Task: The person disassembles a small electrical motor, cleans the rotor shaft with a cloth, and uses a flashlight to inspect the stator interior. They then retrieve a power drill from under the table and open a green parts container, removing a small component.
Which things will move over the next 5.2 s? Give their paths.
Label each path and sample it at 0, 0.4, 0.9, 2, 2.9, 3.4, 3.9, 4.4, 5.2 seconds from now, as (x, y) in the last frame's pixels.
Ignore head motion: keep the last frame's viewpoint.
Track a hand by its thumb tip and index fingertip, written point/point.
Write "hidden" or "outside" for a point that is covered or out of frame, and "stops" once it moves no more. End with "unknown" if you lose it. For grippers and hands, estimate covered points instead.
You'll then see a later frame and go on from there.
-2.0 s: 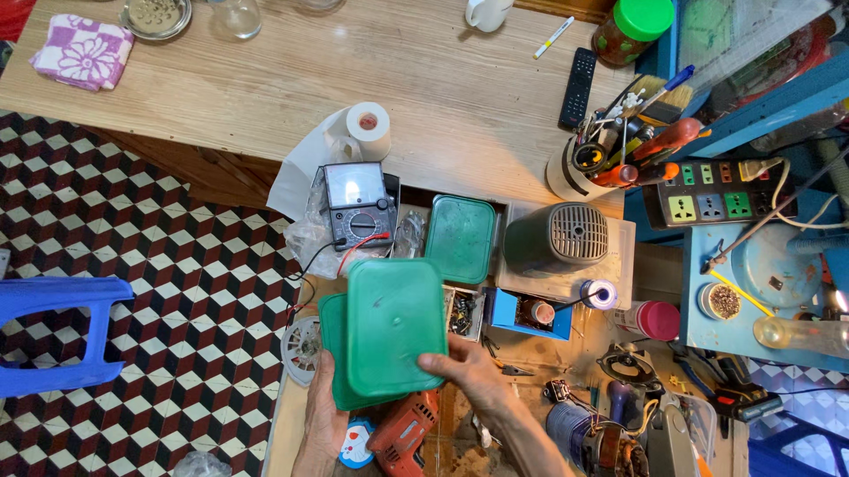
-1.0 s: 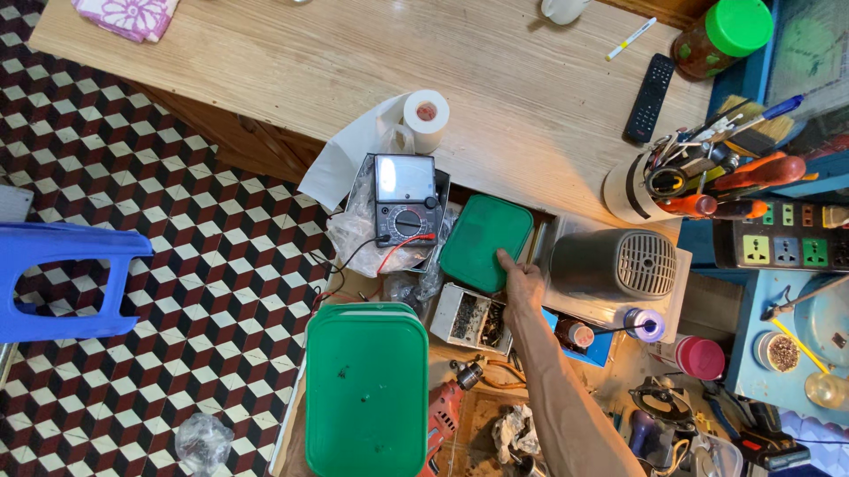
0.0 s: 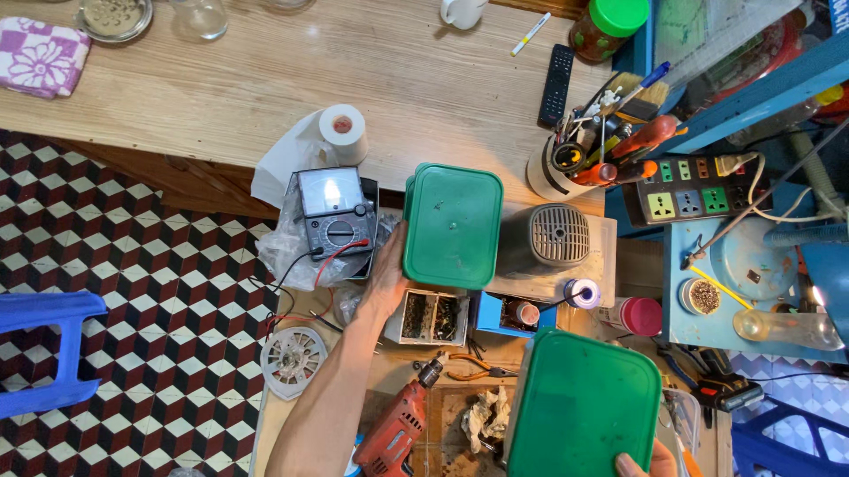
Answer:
green container lid: (584, 408) (508, 363) (453, 234) (454, 234) (514, 258) (505, 282) (516, 270) (466, 237) (449, 230)
white plastic parts container: (577, 411) (508, 366) (450, 239) (443, 227) stops
green-lidded plastic container: (452, 227) (455, 239) (403, 224) stops
blue-backed sandpaper piece: hidden hidden hidden hidden hidden hidden (463, 241) (386, 240) (350, 223)
left hand: (399, 224)/(415, 214) (419, 227)/(410, 221) (403, 247)/(404, 235) (440, 258)/(419, 229) (422, 254)/(419, 232) (462, 286)/(461, 283) (417, 260)/(424, 257) (361, 281)/(371, 279) (352, 269)/(359, 257)
right hand: (618, 446)/(615, 411) (545, 387)/(556, 362) (483, 265)/(493, 253) (501, 154)/(467, 188) (585, 154)/(555, 206) (590, 170)/(565, 235) (554, 123)/(548, 191) (442, 129)/(456, 149) (451, 262)/(449, 258)

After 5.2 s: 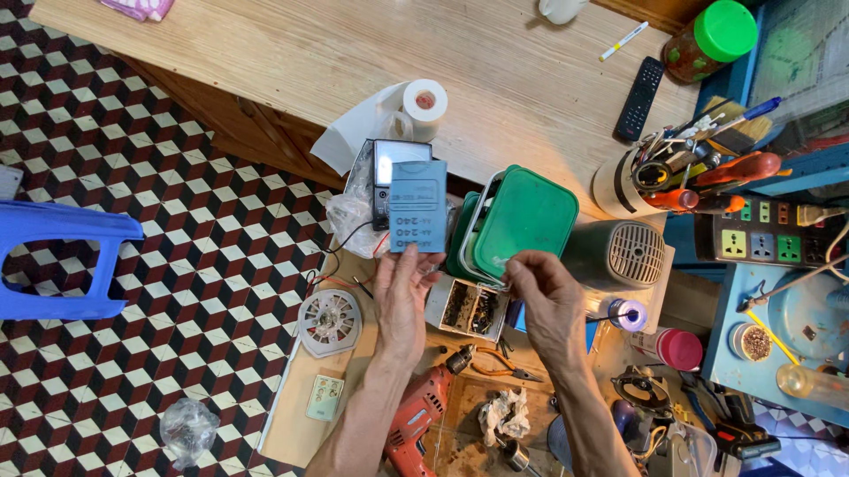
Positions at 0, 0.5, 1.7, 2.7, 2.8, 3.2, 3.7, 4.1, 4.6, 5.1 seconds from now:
blue-backed sandpaper piece: (418, 207) (521, 235) (499, 210) (529, 407) (540, 459) outside outside outside outside outside
small tangled wire piece: (499, 284) (600, 248) hidden hidden hidden hidden hidden hidden hidden hidden
left hand: (412, 252)/(418, 242) (493, 257)/(484, 245) (463, 237)/(458, 237) (479, 414)/(481, 401) (496, 458)/(497, 440) outside outside outside outside outside
right hand: (512, 265)/(509, 261) (630, 236)/(627, 233) (579, 273)/(573, 258) (578, 420)/(555, 400) outside/(573, 464) outside outside outside outside outside

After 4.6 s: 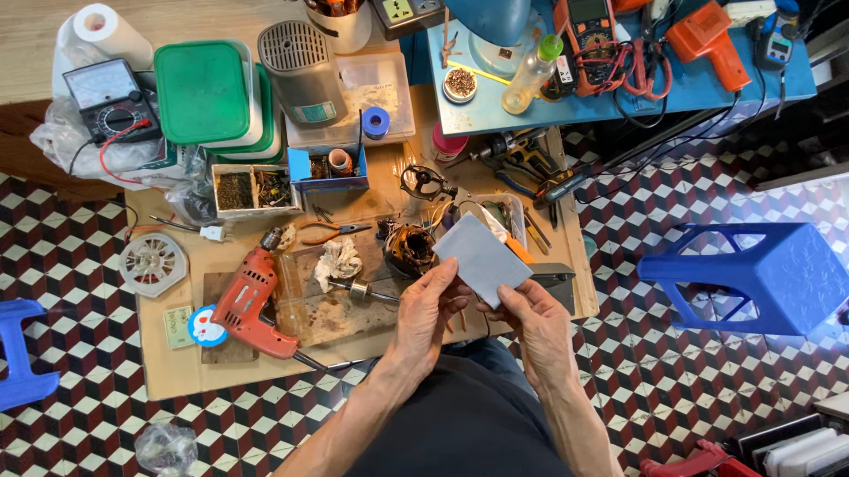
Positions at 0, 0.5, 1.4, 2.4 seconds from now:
blue-backed sandpaper piece: (482, 260) (480, 262) (384, 353) (302, 310)
left hand: (446, 268)/(458, 275) (440, 277)/(443, 275) (376, 351)/(388, 343) (295, 316)/(301, 325)
right hand: (504, 289)/(497, 282) (515, 273)/(504, 266) (454, 320)/(440, 311) (576, 271)/(565, 267)

